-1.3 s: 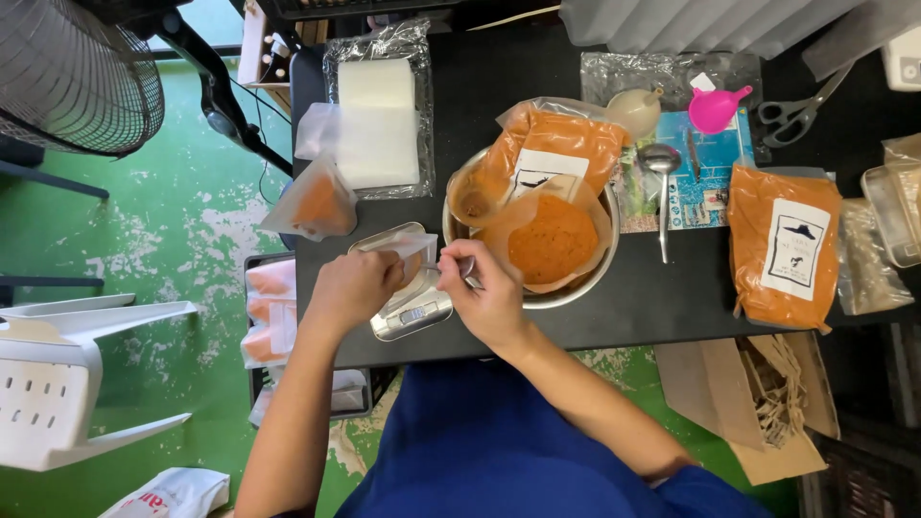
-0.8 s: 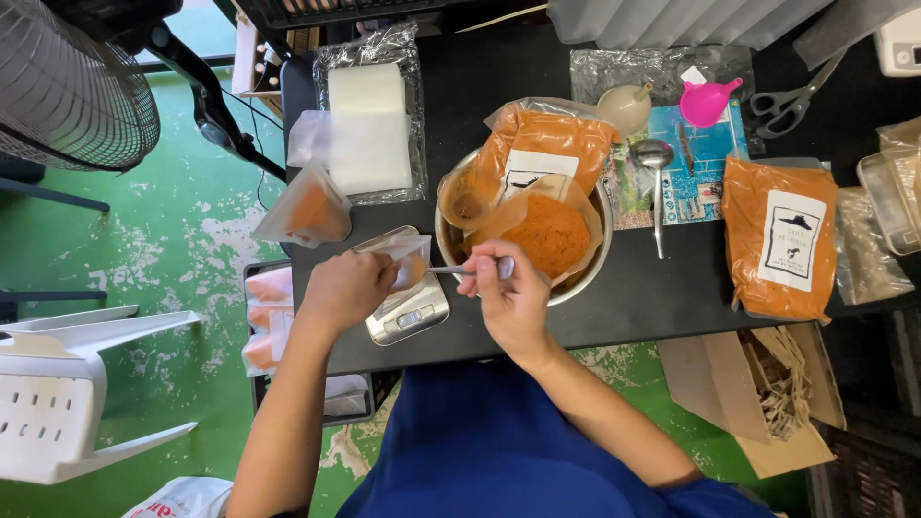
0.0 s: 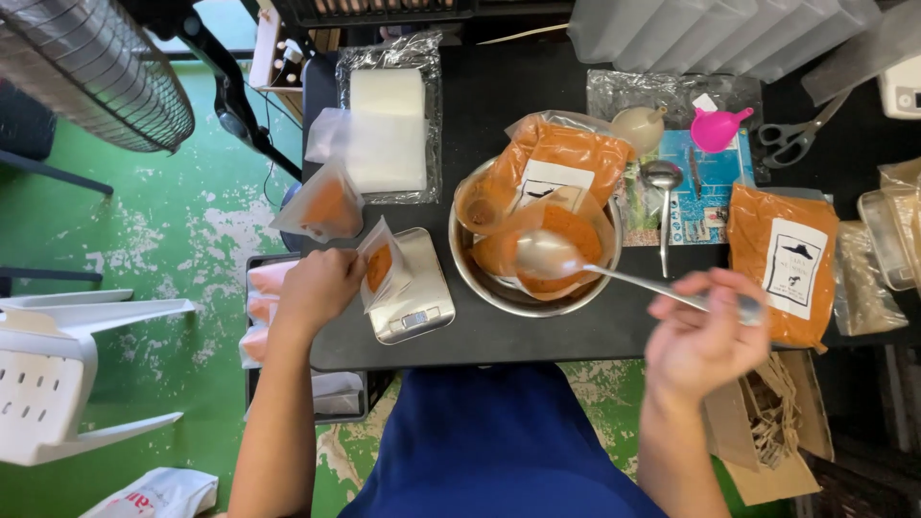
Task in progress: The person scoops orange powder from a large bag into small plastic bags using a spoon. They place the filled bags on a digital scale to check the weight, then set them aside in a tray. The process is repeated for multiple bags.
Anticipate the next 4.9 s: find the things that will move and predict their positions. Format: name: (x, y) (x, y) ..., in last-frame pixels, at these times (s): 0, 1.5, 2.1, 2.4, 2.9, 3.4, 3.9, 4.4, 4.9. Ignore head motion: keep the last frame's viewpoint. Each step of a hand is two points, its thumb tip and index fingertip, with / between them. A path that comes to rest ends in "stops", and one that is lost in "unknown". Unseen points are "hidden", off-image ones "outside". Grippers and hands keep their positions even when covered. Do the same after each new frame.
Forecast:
long metal spoon: (633, 281) (599, 249) stops
small pouch of orange powder: (381, 266) (386, 270) (378, 318) (416, 331) (418, 337) (317, 375) (285, 311) (247, 320) (287, 391)
small pouch of orange powder: (322, 204) (322, 204) (322, 204) (322, 204) (322, 204) (322, 204) (319, 206) (238, 302) (286, 379)
left hand: (360, 257)/(343, 288) (376, 246)/(375, 240) (382, 285)/(395, 291) (411, 284)/(426, 294) (393, 293)/(415, 300) (266, 351)/(281, 343) (247, 303)/(263, 299) (208, 297)/(217, 297) (242, 396)/(248, 390)
right hand: (721, 287)/(712, 280) (375, 288)/(403, 227) (361, 275)/(364, 287) (394, 274)/(407, 288) (444, 304)/(453, 314) (392, 325)/(395, 321) (340, 179)/(342, 182) (229, 273)/(233, 272) (331, 302)/(309, 275)

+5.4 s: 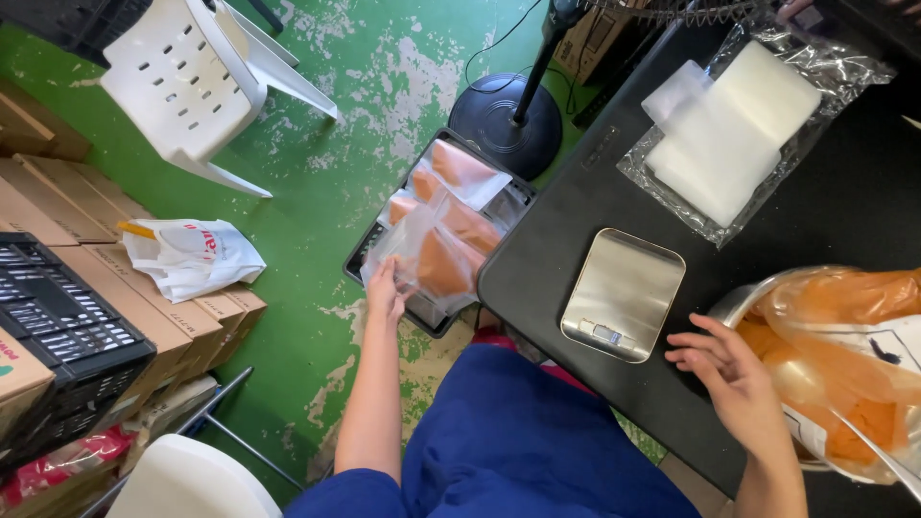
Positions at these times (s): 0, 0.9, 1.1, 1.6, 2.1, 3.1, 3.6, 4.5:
frosted plastic pouch: hidden (761, 134) (739, 146) (758, 178) (715, 352) (748, 426) (780, 337) (574, 316)
left hand: (392, 259)/(399, 257) (741, 170)/(776, 137) (712, 188)/(800, 140) (755, 227)/(849, 139) (759, 282)/(728, 307) (815, 345)/(797, 361) (684, 288)/(690, 227) (608, 373)/(677, 320)
right hand: (693, 354)/(690, 318) outside outside (849, 501)/(864, 501) (853, 356)/(844, 351) (865, 377)/(864, 378) (886, 362)/(874, 375) (648, 370)/(643, 379)

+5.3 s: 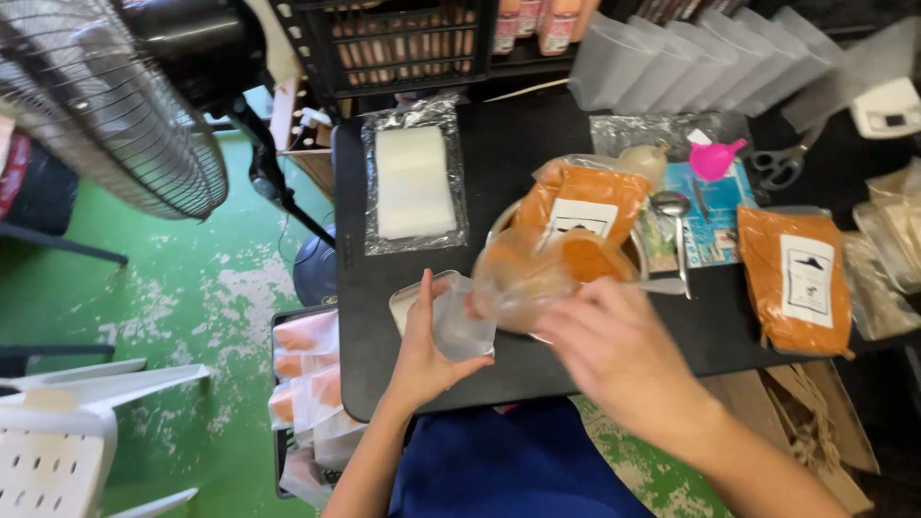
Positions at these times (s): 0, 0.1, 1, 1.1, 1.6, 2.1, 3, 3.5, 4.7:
long metal spoon: (640, 285) (640, 285) (645, 294) (642, 301) (628, 297) (618, 290) (627, 283) (614, 301) (614, 269)
frosted plastic pouch: (460, 319) (469, 328) (476, 350) (478, 352) (483, 356) (487, 353) (478, 350) (480, 346) (474, 339)
powder-stained clear funnel: (515, 285) (488, 297) (475, 293) (476, 295) (483, 295) (486, 291) (473, 290) (475, 285) (466, 277)
left hand: (492, 362)/(421, 270) (497, 353)/(439, 272) (505, 344)/(439, 285) (507, 344)/(439, 288) (515, 348)/(443, 288) (518, 346)/(446, 287) (509, 341)/(435, 289) (511, 336)/(442, 284) (502, 329)/(434, 278)
right hand: (546, 340)/(540, 326) (516, 360)/(509, 327) (658, 316)/(650, 305) (662, 331)/(654, 315) (684, 300)/(676, 292) (649, 292)/(647, 291) (656, 275)/(650, 273) (626, 296)/(622, 293) (641, 263)/(643, 264)

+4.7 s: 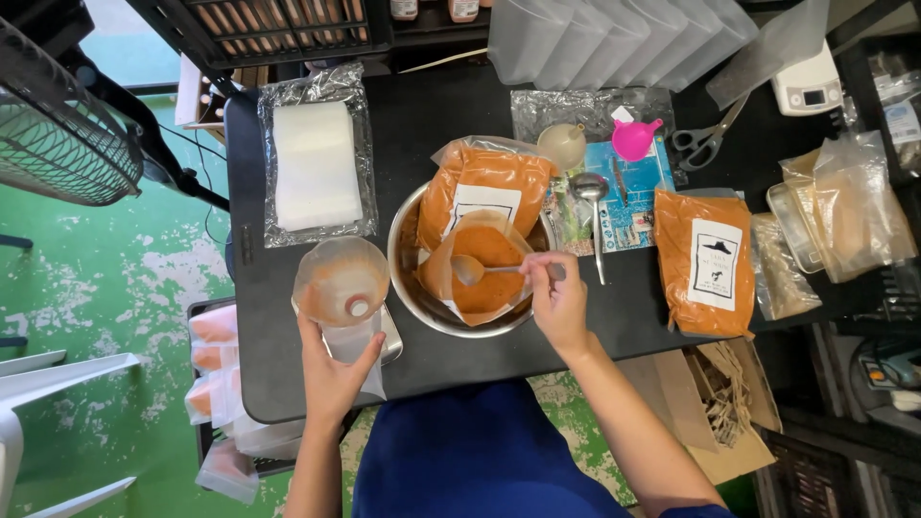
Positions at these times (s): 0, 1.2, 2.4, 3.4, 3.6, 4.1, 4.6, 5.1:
long metal spoon: (504, 269) (549, 275) (582, 274) (462, 348) (507, 342) (502, 286) (540, 286) (565, 285)
frosted plastic pouch: (353, 348) (356, 343) (343, 307) (399, 338) (399, 331) (377, 336) (383, 330) (383, 319)
powder-stained clear funnel: (343, 282) (352, 283) (430, 272) (425, 299) (413, 286) (385, 285) (398, 280) (454, 280)
left hand: (384, 335)/(307, 283) (390, 336)/(307, 279) (418, 319)/(385, 247) (447, 334)/(368, 284) (430, 324)/(363, 278) (412, 325)/(343, 279) (415, 323)/(350, 273) (434, 325)/(399, 261)
right hand: (533, 262)/(535, 263) (575, 302)/(568, 304) (655, 272)/(660, 265) (515, 414)/(513, 421) (545, 396)/(567, 404) (524, 293)/(522, 292) (598, 286)/(605, 284) (638, 286)/(645, 286)

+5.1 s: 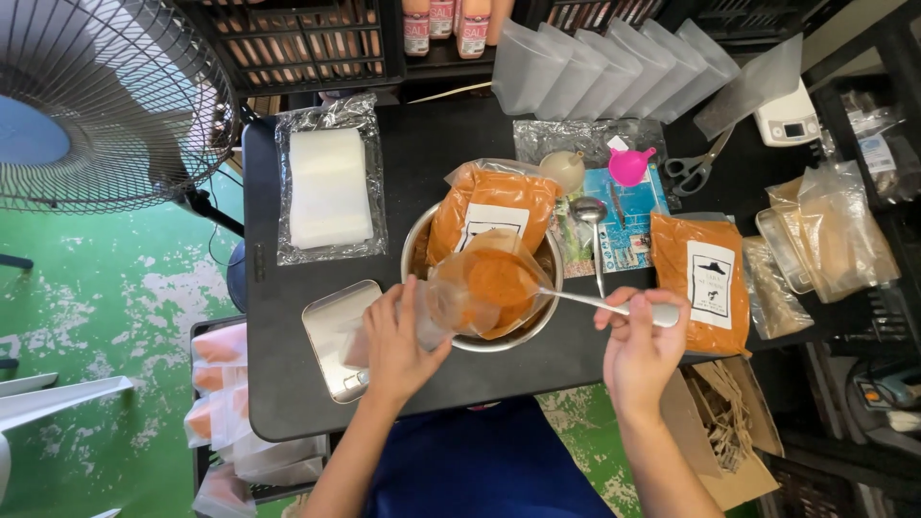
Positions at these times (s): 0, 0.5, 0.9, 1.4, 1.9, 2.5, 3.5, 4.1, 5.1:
long metal spoon: (573, 296) (498, 354) (569, 299) (512, 313) (564, 306) (512, 325) (475, 383) (559, 299) (555, 309)
frosted plastic pouch: (396, 331) (419, 353) (407, 347) (384, 351) (382, 342) (430, 345) (408, 365) (381, 361) (388, 348)
powder-stained clear funnel: (465, 294) (453, 309) (423, 302) (393, 301) (421, 299) (456, 299) (434, 326) (388, 313) (415, 303)
left hand: (444, 339)/(413, 274) (465, 348)/(398, 299) (436, 341)/(376, 291) (415, 335)/(350, 290) (420, 342)/(374, 286) (460, 344)/(408, 280) (454, 364)/(378, 309) (410, 350)/(362, 303) (416, 345)/(366, 290)
right hand: (642, 297)/(649, 296) (543, 423)/(544, 426) (635, 333)/(643, 347) (554, 318)/(557, 321) (628, 310)/(636, 312) (567, 361)/(566, 367) (531, 452)/(556, 460) (591, 327)/(589, 328) (620, 319)/(630, 326)

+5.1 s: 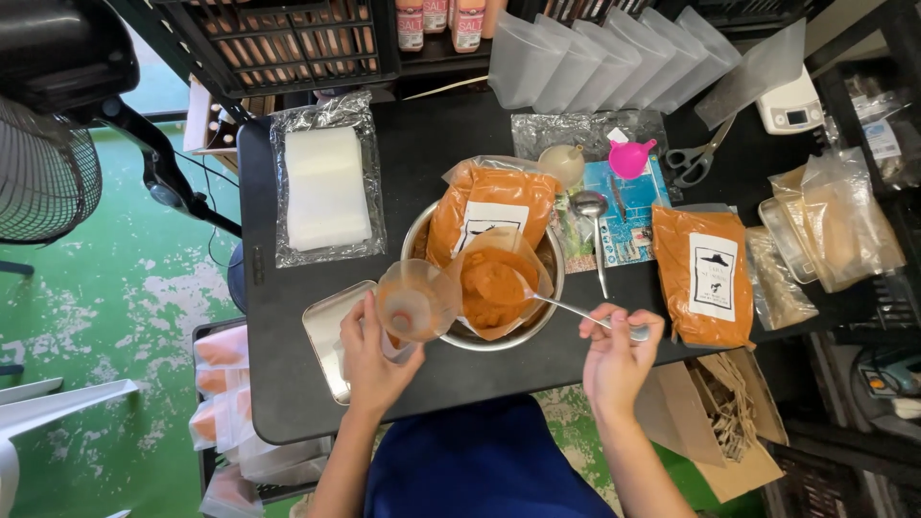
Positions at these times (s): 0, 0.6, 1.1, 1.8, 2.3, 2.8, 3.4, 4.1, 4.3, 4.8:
long metal spoon: (558, 304) (514, 370) (483, 380) (505, 296) (557, 303) (525, 317) (486, 363) (481, 375) (473, 380) (414, 358)
frosted plastic pouch: (391, 347) (425, 363) (413, 368) (375, 365) (386, 349) (402, 330) (414, 360) (413, 365) (410, 366) (366, 360)
powder-stained clear funnel: (417, 301) (451, 323) (443, 328) (386, 316) (419, 304) (464, 292) (441, 315) (444, 324) (439, 326) (366, 324)
left hand: (419, 342)/(367, 289) (463, 354)/(397, 299) (458, 359)/(386, 310) (408, 352)/(352, 312) (417, 343)/(369, 294) (452, 338)/(415, 279) (450, 351)/(388, 301) (458, 358)/(393, 304) (456, 358)/(388, 306) (409, 351)/(306, 315)
right hand: (624, 312)/(634, 319) (554, 446)/(580, 469) (537, 456)/(562, 461) (532, 300)/(534, 315) (621, 309)/(633, 316) (582, 335)/(588, 342) (521, 431)/(534, 437) (533, 437)/(548, 447) (526, 437)/(538, 450) (462, 400)/(453, 407)

